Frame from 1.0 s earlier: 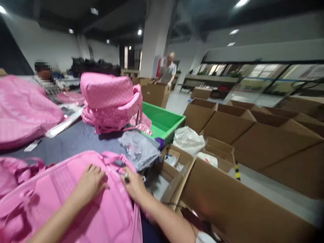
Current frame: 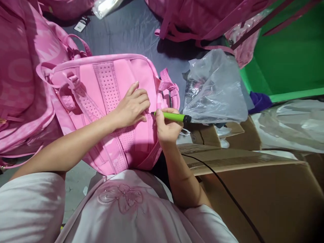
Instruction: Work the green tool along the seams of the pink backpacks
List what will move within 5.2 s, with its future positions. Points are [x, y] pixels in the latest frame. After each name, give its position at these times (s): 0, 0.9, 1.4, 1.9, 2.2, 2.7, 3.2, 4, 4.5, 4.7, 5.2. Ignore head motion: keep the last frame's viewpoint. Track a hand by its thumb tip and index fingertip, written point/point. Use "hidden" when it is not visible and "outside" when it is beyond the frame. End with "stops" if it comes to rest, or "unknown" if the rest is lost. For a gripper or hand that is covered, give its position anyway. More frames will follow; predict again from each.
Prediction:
pink backpack: [111, 113] [109, 106] [109, 98] [120, 120] [122, 127] [121, 152] [124, 126] [110, 133] [109, 136] [138, 154] [130, 143]
green pen-shaped tool: [171, 117] [173, 115] [174, 105] [172, 110] [171, 112] [202, 157] hidden hidden [120, 136] [128, 139] [130, 103]
left hand: [151, 117]/[145, 111] [151, 115]/[143, 113] [145, 108]/[143, 113] [152, 118]/[145, 113] [149, 120]/[144, 108] [155, 136]/[151, 126] [126, 133]/[113, 129] [116, 107]/[111, 72] [122, 113]/[123, 83] [120, 117]/[121, 88] [120, 115]/[112, 80]

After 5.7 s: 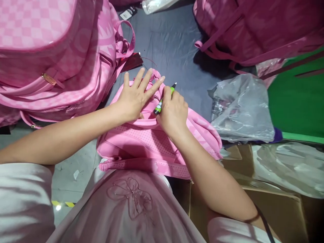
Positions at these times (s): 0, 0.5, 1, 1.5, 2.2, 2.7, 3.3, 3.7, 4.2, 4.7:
pink backpack: [157, 135] [161, 132] [161, 130] [159, 127] [155, 126] [152, 127] [149, 128] [149, 125] [150, 125] [153, 130]
green pen-shaped tool: [164, 100] [165, 98] [163, 112] [162, 116] [157, 118] [153, 118] [155, 119] [153, 117] [151, 117] [156, 120]
left hand: [156, 110]/[164, 77] [157, 107]/[160, 77] [148, 107]/[153, 76] [143, 106]/[153, 77] [144, 106]/[152, 77] [143, 101]/[152, 78] [149, 104]/[154, 78] [148, 103]/[153, 79] [145, 103]/[152, 79] [132, 114]/[145, 75]
right hand: [164, 105]/[164, 90] [160, 102]/[164, 89] [155, 111]/[155, 109] [152, 116]/[150, 113] [149, 114]/[149, 113] [146, 115]/[146, 114] [146, 114]/[147, 114] [146, 114]/[147, 113] [144, 113]/[145, 113] [148, 115]/[148, 115]

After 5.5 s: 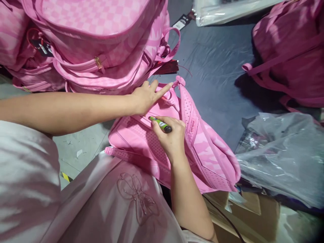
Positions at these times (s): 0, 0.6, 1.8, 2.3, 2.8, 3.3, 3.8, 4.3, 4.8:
pink backpack: [172, 138] [170, 133] [182, 136] [176, 132] [169, 127] [173, 131] [179, 132] [177, 132] [175, 131]
green pen-shaped tool: [160, 124] [161, 121] [154, 121] [148, 117] [146, 114] [149, 116] [150, 117] [150, 115] [148, 116]
left hand: [145, 113]/[171, 83] [143, 111]/[172, 84] [140, 109]/[167, 80] [138, 106]/[165, 83] [139, 110]/[166, 83] [138, 109]/[166, 82] stops
right hand: [153, 120]/[152, 120] [155, 118]/[155, 116] [146, 121]/[146, 113] [144, 117]/[142, 112] [144, 117]/[142, 111] [147, 119]/[140, 111] [148, 120]/[140, 113] [146, 116]/[142, 111] [146, 119]/[143, 111]

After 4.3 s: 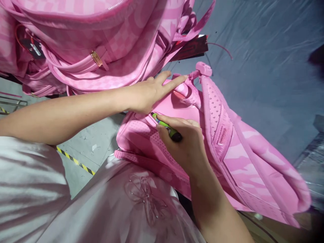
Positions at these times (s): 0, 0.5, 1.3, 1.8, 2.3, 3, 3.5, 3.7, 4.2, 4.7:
pink backpack: [205, 145] [202, 144] [201, 143] [200, 145] [197, 149] [196, 153] [196, 156] [196, 156] [193, 161] [208, 175]
green pen-shaped tool: [167, 127] [164, 127] [163, 126] [163, 126] [169, 126] outside outside outside outside hidden
right hand: [161, 126]/[155, 119] [161, 129]/[157, 119] [162, 128]/[154, 120] [160, 128]/[151, 119] [161, 124]/[153, 116] outside [318, 141]/[314, 146] outside/[319, 149] outside/[323, 151] unknown

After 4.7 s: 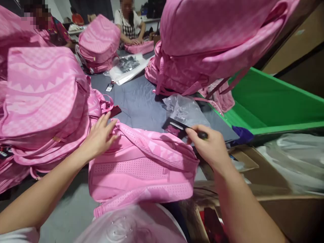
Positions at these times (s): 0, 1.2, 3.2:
pink backpack: [142, 165] [137, 158] [132, 78]
black card: [176, 128] [115, 152] hidden
left hand: [117, 137]/[119, 121] [107, 161]/[105, 155] [133, 127]/[139, 108]
right hand: [187, 132]/[187, 138] [120, 149]/[119, 152] [149, 117]/[149, 110]

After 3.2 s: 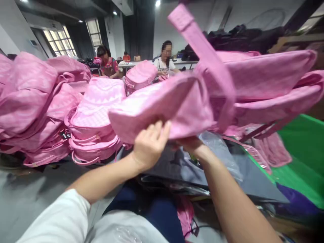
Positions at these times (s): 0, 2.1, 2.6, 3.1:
left hand: [160, 139]/[168, 128] [141, 102]/[140, 103] [143, 102]/[142, 104] [140, 91]/[141, 90]

